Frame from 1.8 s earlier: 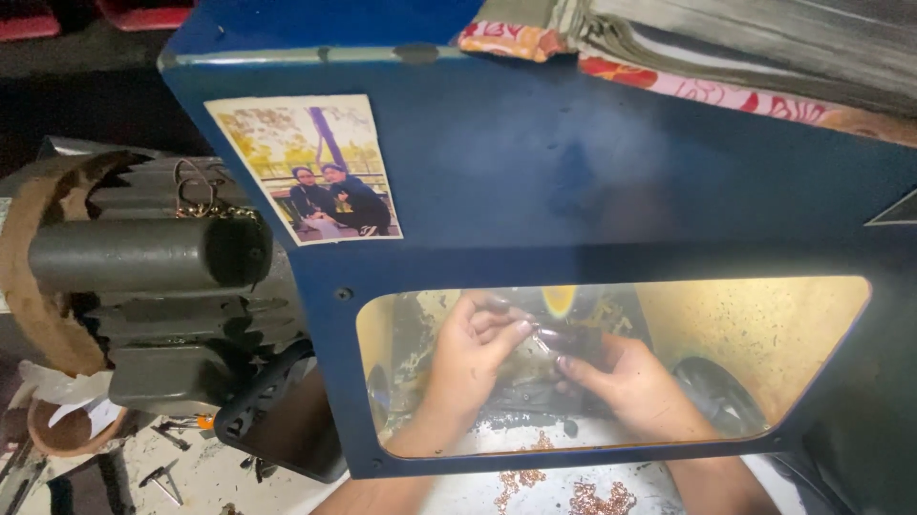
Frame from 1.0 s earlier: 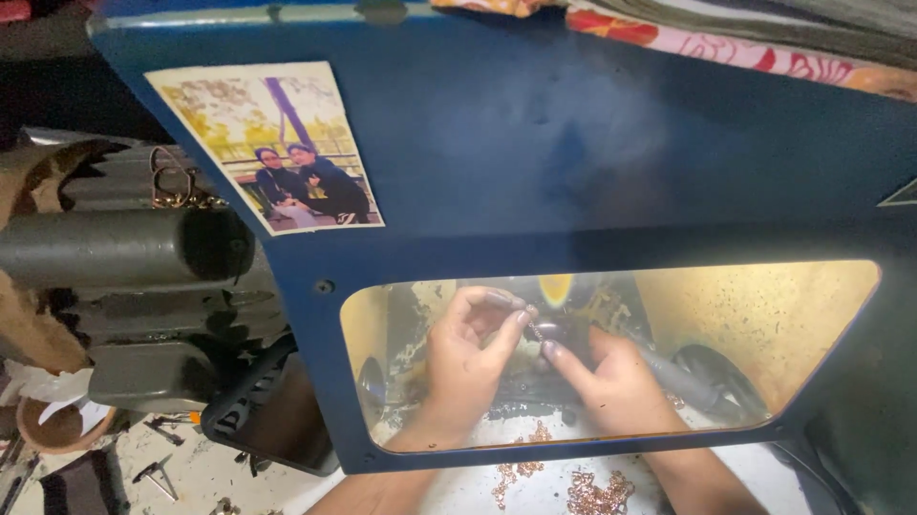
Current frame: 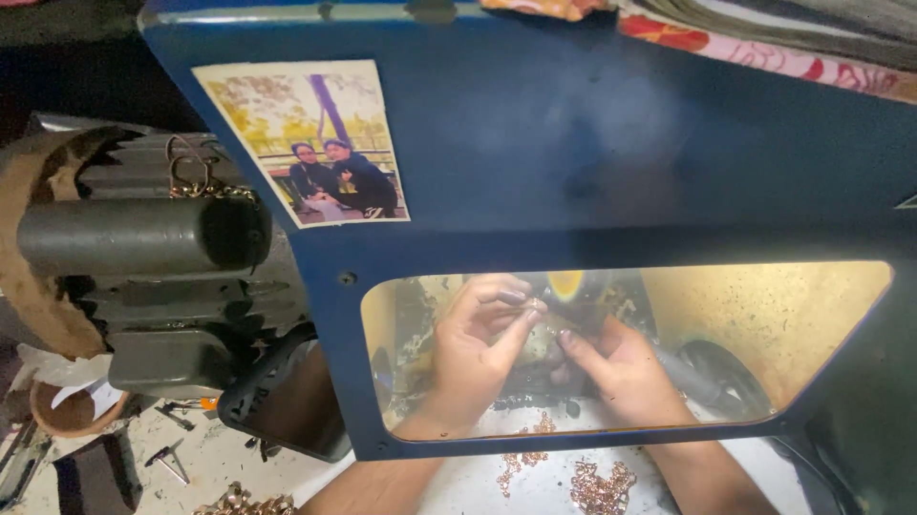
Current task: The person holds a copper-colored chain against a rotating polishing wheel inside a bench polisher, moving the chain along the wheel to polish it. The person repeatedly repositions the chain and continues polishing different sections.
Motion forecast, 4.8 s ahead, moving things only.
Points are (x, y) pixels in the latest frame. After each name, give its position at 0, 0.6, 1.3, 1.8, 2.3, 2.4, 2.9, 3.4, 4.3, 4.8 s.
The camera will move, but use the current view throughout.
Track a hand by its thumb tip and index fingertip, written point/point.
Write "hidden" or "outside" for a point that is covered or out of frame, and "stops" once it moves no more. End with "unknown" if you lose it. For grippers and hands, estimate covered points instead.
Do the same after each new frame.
copper-colored link chain: (537, 308) (536, 324) (536, 322) (548, 323) (542, 320) (544, 321) (538, 330) (542, 332) (551, 304) (538, 330)
left hand: (537, 313)/(527, 302) (529, 306)/(522, 298) (536, 310)/(527, 304) (544, 318)/(535, 310) (543, 318)/(537, 314) (541, 320)/(540, 315) (535, 314)/(528, 311) (536, 313)/(530, 306) (549, 304)/(536, 288) (536, 309)/(520, 302)
right hand: (562, 336)/(553, 307) (562, 346)/(537, 323) (537, 341)/(557, 304) (561, 338)/(568, 301) (549, 339)/(556, 306) (553, 338)/(553, 308) (544, 344)/(555, 306) (544, 352)/(531, 343) (562, 315)/(556, 326) (549, 353)/(539, 323)

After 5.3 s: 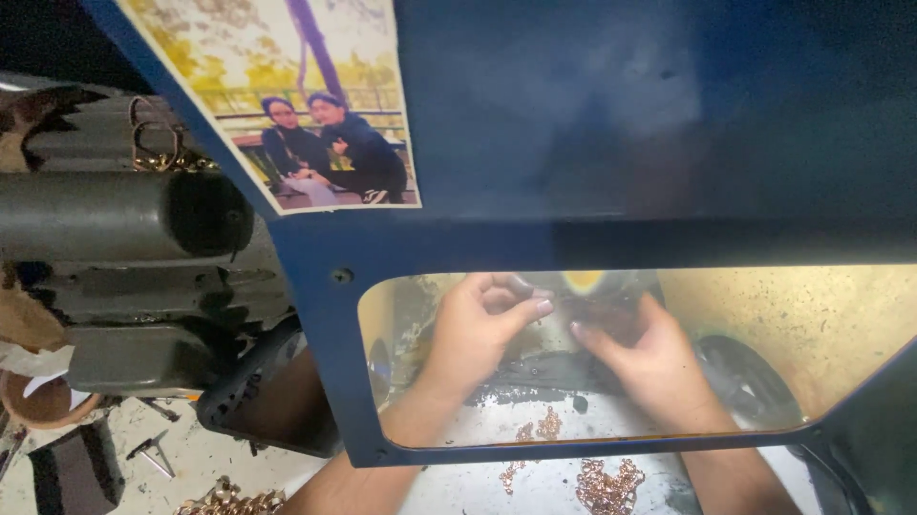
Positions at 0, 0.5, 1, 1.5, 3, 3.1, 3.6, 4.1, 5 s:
copper-colored link chain: (560, 308) (564, 320) (633, 456) outside outside outside outside outside outside
left hand: (550, 302)/(532, 297) (564, 322)/(552, 292) (602, 461)/(618, 444) (582, 512)/(600, 506) (601, 514)/(607, 504) (602, 511)/(611, 501) outside/(606, 512) outside (586, 491)/(578, 496)
right hand: (576, 326)/(587, 298) (573, 342)/(579, 298) (659, 456)/(648, 433) outside outside/(672, 513) outside/(653, 508) outside/(651, 507) outside/(661, 472) outside

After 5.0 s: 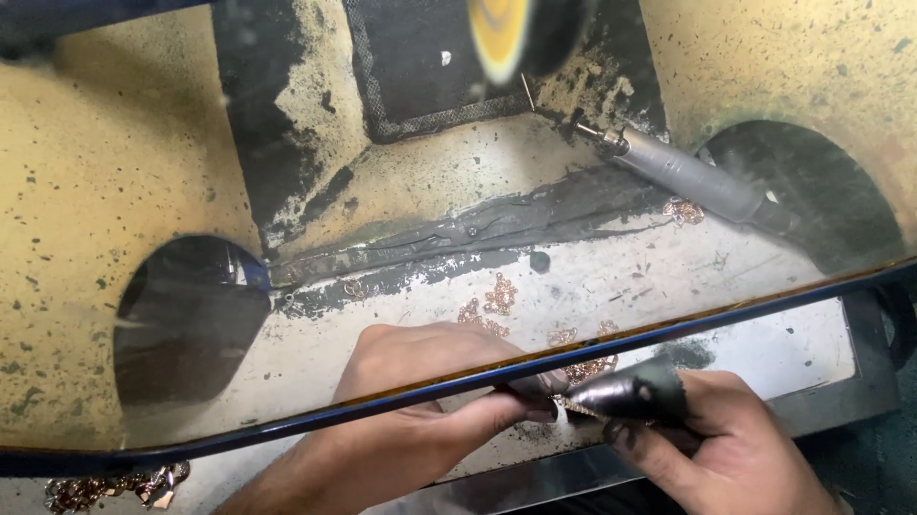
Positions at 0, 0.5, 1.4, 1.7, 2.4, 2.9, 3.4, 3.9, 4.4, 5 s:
copper-colored link chain: (576, 406) (567, 432) (560, 399) (563, 297) (495, 94) (494, 91) (492, 93) (493, 88) (559, 273) hidden
left hand: (542, 392)/(534, 393) (545, 407)/(559, 404) (517, 357)/(552, 375) (520, 320)/(544, 282) (482, 108)/(481, 78) (480, 105)/(475, 73) (475, 98)/(474, 66) (476, 102)/(474, 70) (536, 333)/(568, 207) (472, 397)/(465, 344)
right hand: (600, 421)/(567, 398) (578, 447)/(582, 472) (570, 414)/(549, 396) (581, 333)/(585, 358) (516, 100)/(528, 158) (518, 110)/(520, 143) (523, 106)/(521, 144) (523, 100)/(524, 134) (589, 305)/(580, 291) (709, 393)/(717, 356)

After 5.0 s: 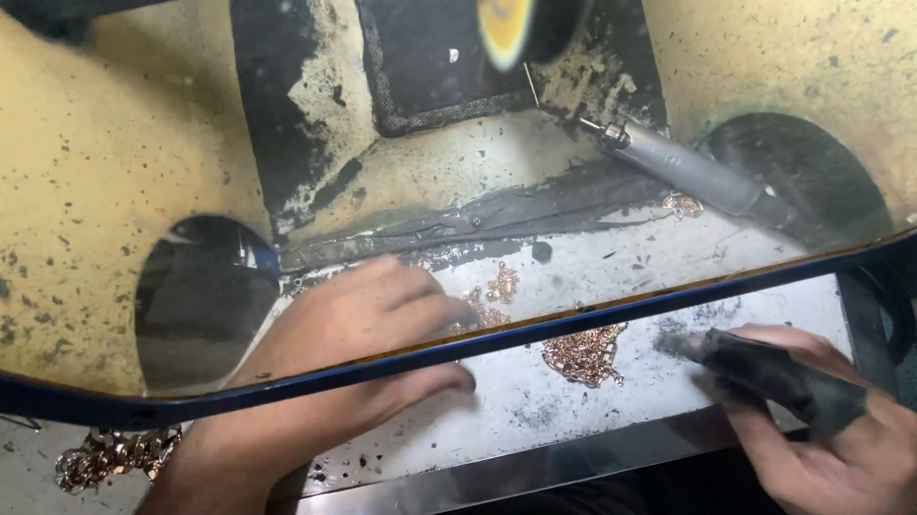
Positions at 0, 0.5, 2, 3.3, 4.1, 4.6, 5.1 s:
copper-colored link chain: (480, 313) hidden (655, 345) (579, 367) (549, 368) (547, 368) (535, 372)
left hand: (475, 379)/(468, 328) (462, 330)/(449, 346) (539, 367)/(531, 344) (554, 367)/(555, 365) (525, 356)/(524, 345) (497, 316)/(529, 334) (507, 316)/(508, 338)
right hand: (707, 382)/(716, 345) (626, 332)/(613, 260) (664, 352)/(671, 257) (616, 370)/(625, 285) (572, 396)/(552, 375) (564, 402)/(538, 383) (545, 410)/(532, 369)

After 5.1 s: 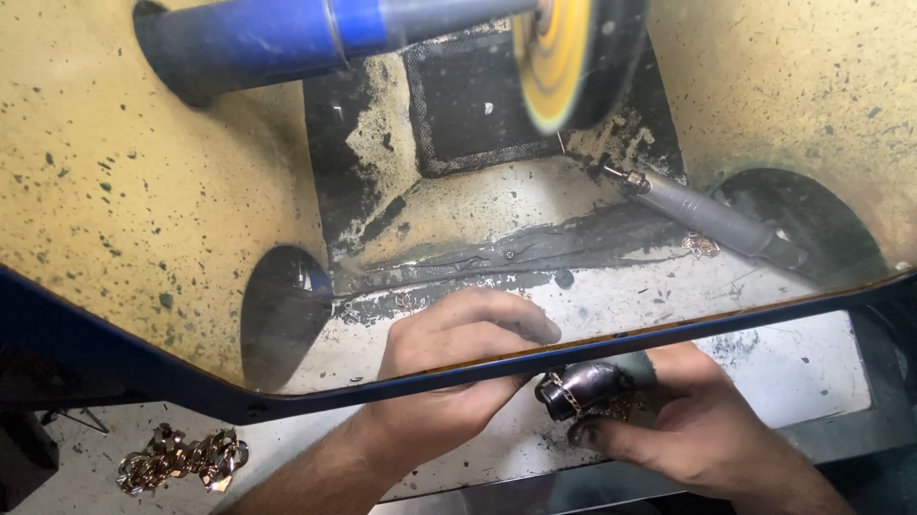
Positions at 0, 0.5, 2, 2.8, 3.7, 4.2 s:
copper-colored link chain: (567, 395) (575, 245) (547, 186) (560, 161) (552, 182) (560, 162)
left hand: (544, 343)/(545, 362) (553, 281)/(566, 231) (526, 165)/(529, 161) (531, 186)/(543, 142) (549, 175)/(559, 162) (526, 153)/(539, 129)
right hand: (574, 432)/(562, 393) (568, 265)/(556, 251) (561, 218)/(537, 197) (570, 188)/(557, 162) (558, 209)/(543, 207) (559, 191)/(560, 195)

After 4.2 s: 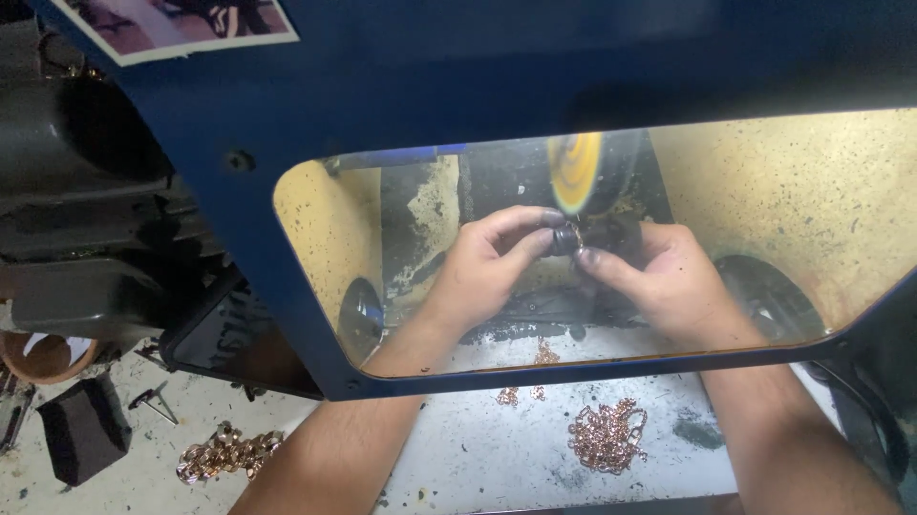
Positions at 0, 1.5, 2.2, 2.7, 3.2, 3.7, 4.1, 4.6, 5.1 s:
copper-colored link chain: (577, 236) (582, 239) (572, 257) (559, 222) (575, 256) (573, 227) (564, 222) (558, 253) (567, 231)
left hand: (552, 227)/(562, 211) (546, 230)/(563, 214) (557, 238)/(558, 235) (552, 226)/(550, 199) (555, 242)/(566, 238) (555, 220)/(565, 205) (538, 215)/(557, 198) (549, 236)/(561, 224) (554, 235)/(565, 220)
right hand: (576, 258)/(576, 262) (570, 264)/(571, 278) (560, 287)/(546, 274) (559, 214)/(566, 245) (576, 276)/(571, 288) (584, 245)/(575, 273) (573, 234)/(567, 261) (564, 273)/(544, 287) (568, 246)/(560, 246)

